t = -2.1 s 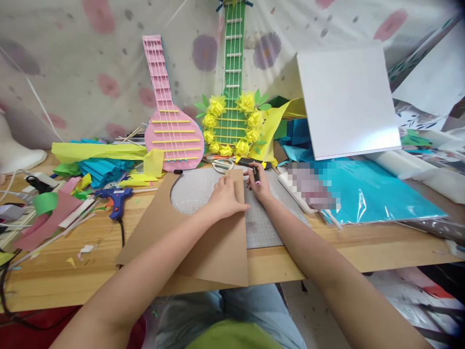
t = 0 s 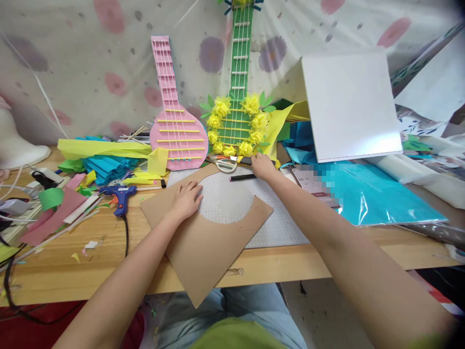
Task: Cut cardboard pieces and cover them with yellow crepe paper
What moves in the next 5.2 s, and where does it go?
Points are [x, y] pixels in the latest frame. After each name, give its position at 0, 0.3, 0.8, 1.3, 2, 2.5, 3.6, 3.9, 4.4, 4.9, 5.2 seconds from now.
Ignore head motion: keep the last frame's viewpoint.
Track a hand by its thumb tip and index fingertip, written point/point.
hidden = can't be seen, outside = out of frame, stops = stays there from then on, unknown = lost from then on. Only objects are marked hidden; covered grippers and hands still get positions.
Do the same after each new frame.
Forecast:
large brown cardboard sheet: [201, 238] [204, 236] [205, 234] [204, 234] [216, 224] [216, 224] [216, 225] [217, 225] [217, 224] [216, 224] [208, 227]
black and yellow utility knife: [249, 161] [256, 161] [255, 178] [255, 182] [250, 164] [260, 206] [258, 178] [257, 172] [250, 162] [254, 166] [254, 166]
left hand: [200, 195]/[203, 188] [193, 194]/[198, 184] [196, 191]/[197, 181] [202, 191]/[200, 182] [212, 189]/[205, 180] [212, 188]/[205, 180] [213, 189]/[205, 181] [213, 190]/[206, 181] [212, 192]/[207, 182] [219, 194]/[217, 183] [254, 206]/[239, 186]
right hand: [253, 165]/[253, 162] [257, 163]/[255, 161] [251, 181]/[256, 183] [253, 193]/[262, 184] [247, 168]/[253, 163] [265, 205]/[250, 194] unknown

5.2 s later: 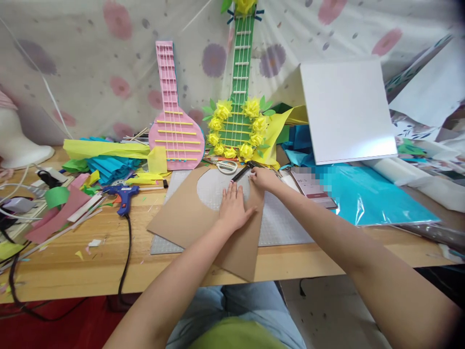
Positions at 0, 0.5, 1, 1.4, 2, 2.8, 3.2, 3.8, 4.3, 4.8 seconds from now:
large brown cardboard sheet: [209, 227] [207, 228] [206, 229] [204, 229] [211, 238] stops
white-handled scissors: [225, 166] [225, 166] [225, 166] [225, 166] [225, 166] [221, 166] [237, 165] [242, 167] [239, 177] [234, 186]
small brown cardboard piece: hidden hidden [255, 188] [248, 184] [205, 181] [199, 179] [199, 175] [224, 190] [204, 172] [214, 179]
left hand: [254, 207]/[240, 187] [257, 208]/[235, 187] [262, 221]/[238, 182] [253, 204]/[235, 179] [207, 182]/[198, 181] [200, 180]/[193, 181] [200, 179]/[194, 180] [217, 193]/[214, 186] [212, 183]/[207, 181] [223, 190]/[216, 189]
right hand: [251, 175]/[252, 173] [247, 173]/[253, 177] [247, 162]/[252, 166] [251, 158]/[252, 164] [233, 177]/[229, 181] [225, 169]/[226, 168] [239, 172]/[240, 174] [235, 180]/[241, 173] [233, 179]/[237, 184] [229, 186]/[233, 194]

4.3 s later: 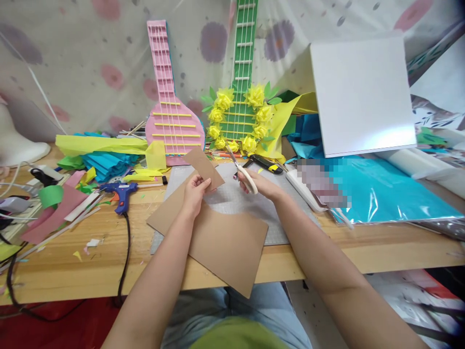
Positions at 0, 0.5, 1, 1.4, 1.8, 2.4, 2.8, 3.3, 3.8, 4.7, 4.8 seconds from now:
white-handled scissors: [242, 173] [237, 183] [238, 183] [239, 182] [241, 182] [244, 181] [244, 181] [245, 181] stops
small brown cardboard piece: [204, 168] [215, 175] [216, 177] [218, 178] [219, 179] [220, 179] [223, 182] [223, 182] [224, 183] [222, 179] [222, 179]
left hand: [213, 179]/[208, 177] [225, 186]/[217, 185] [224, 188]/[216, 189] [225, 188]/[215, 190] [226, 189]/[218, 189] [227, 192]/[222, 189] [228, 193]/[223, 190] [228, 194]/[224, 191] [224, 195]/[223, 191] [218, 191]/[222, 177] [218, 191]/[221, 176]
right hand: [236, 174]/[240, 180] [232, 182]/[236, 190] [232, 187]/[237, 188] [234, 186]/[241, 191] [237, 187]/[245, 189] [242, 189]/[248, 190] [238, 189]/[244, 188] [241, 190]/[244, 187] [245, 187]/[252, 187] stops

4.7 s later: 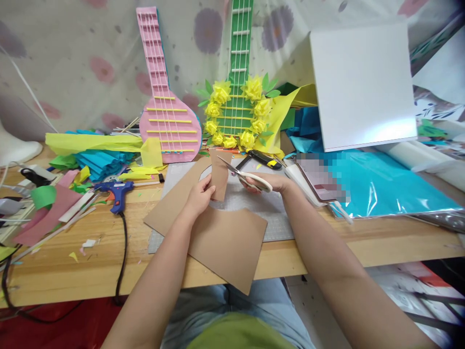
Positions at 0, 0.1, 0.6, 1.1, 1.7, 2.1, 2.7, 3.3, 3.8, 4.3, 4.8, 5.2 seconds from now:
white-handled scissors: [246, 176] [246, 177] [244, 176] [243, 176] [247, 175] [244, 176] [244, 176] [245, 176] [245, 163] [238, 174] [218, 186] [219, 185]
small brown cardboard piece: [219, 175] [220, 176] [222, 178] [221, 179] [223, 180] [221, 179] [221, 182] [216, 184] [221, 192] [196, 169] [185, 172] [186, 171]
left hand: [216, 188]/[220, 173] [216, 188]/[219, 172] [218, 188]/[222, 174] [219, 189]/[224, 177] [219, 189]/[225, 176] [214, 189]/[218, 174] [215, 190]/[221, 174] [209, 189]/[211, 176] [214, 191]/[212, 177] [214, 177]/[212, 177] [195, 172]/[198, 171] [199, 172]/[201, 171]
right hand: [246, 182]/[250, 185] [244, 183]/[248, 186] [241, 180]/[246, 186] [242, 180]/[247, 183] [248, 180]/[255, 181] [241, 185]/[246, 185] [242, 185]/[248, 185] [244, 182]/[252, 183] [233, 178]/[239, 174] [225, 175]/[235, 173] [213, 197]/[222, 188] [214, 194]/[223, 187]

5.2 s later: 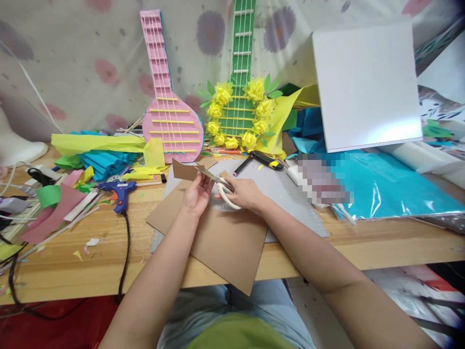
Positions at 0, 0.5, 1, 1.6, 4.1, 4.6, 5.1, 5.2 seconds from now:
white-handled scissors: [221, 185] [221, 184] [248, 167] [259, 184] [276, 179] stops
small brown cardboard piece: [188, 172] [187, 172] [193, 171] [213, 177] hidden hidden hidden hidden
yellow crepe paper sheet: [99, 143] [99, 143] [99, 143] [99, 143] [240, 228] [256, 216] [259, 215] [258, 211]
left hand: [201, 173]/[203, 172] [200, 172]/[203, 172] [206, 177]/[206, 176] [198, 179]/[207, 165] [223, 170]/[231, 170] [219, 185]/[216, 186] [227, 190]/[231, 179] [231, 193]/[229, 180]
right hand: [216, 194]/[224, 187] [216, 191]/[224, 190] [248, 172]/[254, 172] [266, 183]/[265, 179] unknown

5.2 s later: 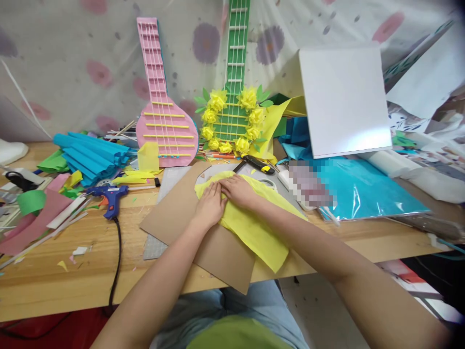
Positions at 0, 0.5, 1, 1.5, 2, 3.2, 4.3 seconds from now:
small brown cardboard piece: hidden hidden hidden hidden hidden [207, 176] [177, 181]
yellow crepe paper sheet: [252, 214] [252, 212] [242, 206] [241, 204] [240, 204] [255, 189] [234, 203]
left hand: [226, 197]/[223, 184] [229, 201]/[208, 182] [225, 195]/[214, 179] [231, 203]/[213, 182] [220, 192]/[212, 182] [212, 170]/[207, 166] [161, 173]/[182, 171]
right hand: [223, 188]/[220, 184] [223, 186]/[219, 179] [220, 180]/[214, 174] [218, 183]/[221, 176] [220, 181]/[223, 173] [251, 172]/[250, 165] [203, 216]/[199, 190]

